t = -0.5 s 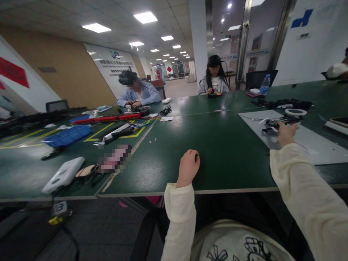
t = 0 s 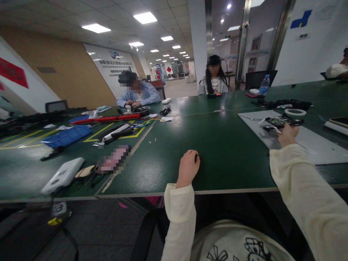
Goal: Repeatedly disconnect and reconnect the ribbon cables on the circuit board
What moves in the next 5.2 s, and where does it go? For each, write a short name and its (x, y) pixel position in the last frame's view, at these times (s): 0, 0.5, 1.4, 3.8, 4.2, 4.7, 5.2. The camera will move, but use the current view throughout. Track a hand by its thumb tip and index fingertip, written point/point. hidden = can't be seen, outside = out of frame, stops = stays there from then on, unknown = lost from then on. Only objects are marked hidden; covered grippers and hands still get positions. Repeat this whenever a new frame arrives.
circuit board in black frame with cables: hidden (286, 111) (251, 116) (218, 142) stops
long white tape strip: hidden hidden hidden (285, 120) (212, 122) (197, 139) (203, 142)
short white tape strip: hidden hidden (252, 128) (231, 149) stops
white tape strip on thin wires: hidden (266, 100) (228, 118) (198, 150) hidden hidden hidden
left hand: (197, 157)/(200, 156) (197, 157)/(200, 156) (197, 157)/(200, 156) (196, 155)/(200, 155) (213, 143)/(213, 137) (210, 140)/(211, 133) (220, 142)/(217, 134)

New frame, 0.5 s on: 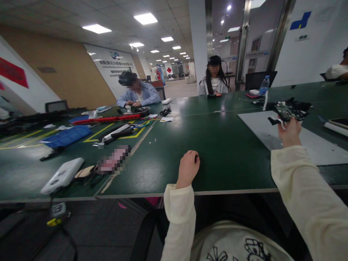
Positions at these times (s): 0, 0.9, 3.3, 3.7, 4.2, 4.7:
circuit board in black frame with cables: (286, 112) (251, 117) (218, 143) stops
long white tape strip: hidden hidden (285, 121) (212, 123) (197, 140) (203, 143)
short white tape strip: hidden (252, 128) (231, 149) stops
white tape strip on thin wires: (266, 101) (228, 119) (198, 150) hidden hidden hidden
left hand: (197, 157)/(200, 157) (197, 157)/(200, 156) (196, 156)/(200, 156) (213, 144)/(213, 138) (211, 140)/(211, 134) (220, 143)/(217, 135)
right hand: (290, 119)/(291, 116) (257, 120)/(259, 120) (285, 122)/(282, 118) (223, 121)/(219, 120) (206, 140)/(205, 132) (227, 127)/(229, 121)

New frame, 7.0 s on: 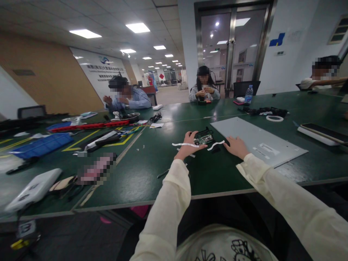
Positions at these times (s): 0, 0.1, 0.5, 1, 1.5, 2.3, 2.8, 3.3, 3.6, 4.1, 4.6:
gray flat panel: (256, 141) (253, 141) (246, 143) (234, 148) (220, 152) (217, 155) (215, 155) (212, 156) (211, 156) (209, 158) (204, 158)
circuit board in black frame with cables: (204, 138) (203, 137) (203, 135) (201, 133) (201, 119) (208, 144) (211, 147) (207, 148) stops
long white tape strip: (185, 144) (185, 144) (183, 144) (181, 141) (180, 127) (191, 144) (193, 148) (164, 159) (165, 177) (161, 180) (158, 181)
short white tape strip: (216, 144) (215, 144) (214, 142) (214, 140) (217, 128) (218, 151) (216, 155) stops
left hand: (206, 147)/(198, 132) (206, 146)/(197, 132) (204, 145)/(196, 131) (203, 143)/(195, 127) (203, 131)/(194, 112) (209, 152)/(203, 137) (212, 155)/(206, 139) (185, 156)/(179, 151) (181, 170)/(178, 162) (177, 170)/(173, 163) (173, 170)/(170, 163)
right hand: (224, 143)/(226, 138) (222, 145)/(225, 139) (219, 152)/(219, 143) (221, 167)/(213, 157) (224, 176)/(213, 170) (224, 175)/(213, 172) (226, 165)/(218, 163) (234, 151)/(235, 142) (235, 152)/(234, 145) (233, 154)/(233, 146) (218, 150)/(216, 137)

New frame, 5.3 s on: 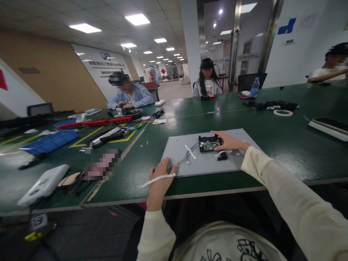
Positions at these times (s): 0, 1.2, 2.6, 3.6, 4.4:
long white tape strip: (158, 178) (191, 142) (200, 146) (200, 146) (200, 143)
short white tape strip: (222, 152) (222, 152) (222, 152) (219, 152) (222, 144)
left hand: (174, 166)/(171, 159) (207, 139)/(203, 130) (214, 143)/(213, 138) (214, 143)/(213, 139) (218, 140)/(219, 146)
right hand: (215, 150)/(211, 131) (215, 147)/(211, 132) (222, 142)/(224, 144) (222, 151)/(225, 151) (221, 143)/(223, 143)

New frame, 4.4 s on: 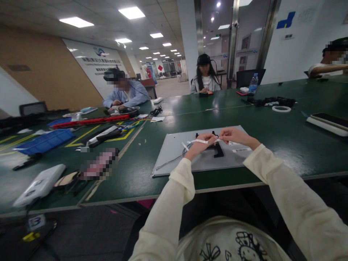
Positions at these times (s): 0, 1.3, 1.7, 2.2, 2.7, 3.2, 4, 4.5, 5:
long white tape strip: (198, 141) (200, 143) (203, 147) (203, 148) (203, 148) (203, 147) (199, 146) (169, 144) (170, 143)
short white tape strip: (220, 141) (221, 143) hidden hidden hidden hidden hidden (237, 140) (237, 140)
left hand: (217, 137)/(217, 143) (215, 141)/(216, 140) (215, 147)/(218, 142) (214, 147)/(216, 143) (214, 149)/(215, 145) (213, 149)/(214, 146) (209, 146)/(211, 145) (183, 140)/(180, 144) (183, 142)/(184, 142)
right hand: (219, 140)/(221, 140) (220, 142)/(223, 146) (223, 146)/(228, 150) (221, 145)/(226, 149) (222, 146)/(226, 149) (223, 147)/(229, 147) (222, 140)/(225, 144) (214, 150)/(208, 146) (213, 153)/(206, 148)

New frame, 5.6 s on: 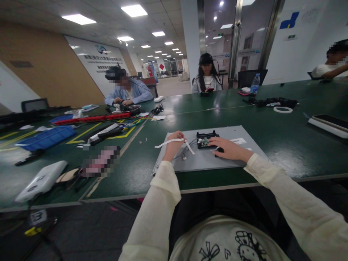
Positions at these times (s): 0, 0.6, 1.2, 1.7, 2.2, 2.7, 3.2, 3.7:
long white tape strip: (169, 141) (171, 143) (170, 142) (172, 144) (173, 144) (176, 146) (183, 146) (211, 125)
left hand: (185, 139)/(184, 138) (184, 142)/(184, 140) (185, 141)/(184, 140) (184, 143)/(185, 141) (184, 143)/(184, 141) (187, 138)/(187, 136) (194, 140)/(194, 138) (186, 138)/(188, 135)
right hand: (214, 153)/(207, 146) (195, 162)/(189, 152) (193, 163)/(187, 154) (194, 166)/(187, 157) (194, 168)/(187, 159) (196, 149)/(193, 147) (195, 151)/(196, 149) (218, 127)/(220, 127)

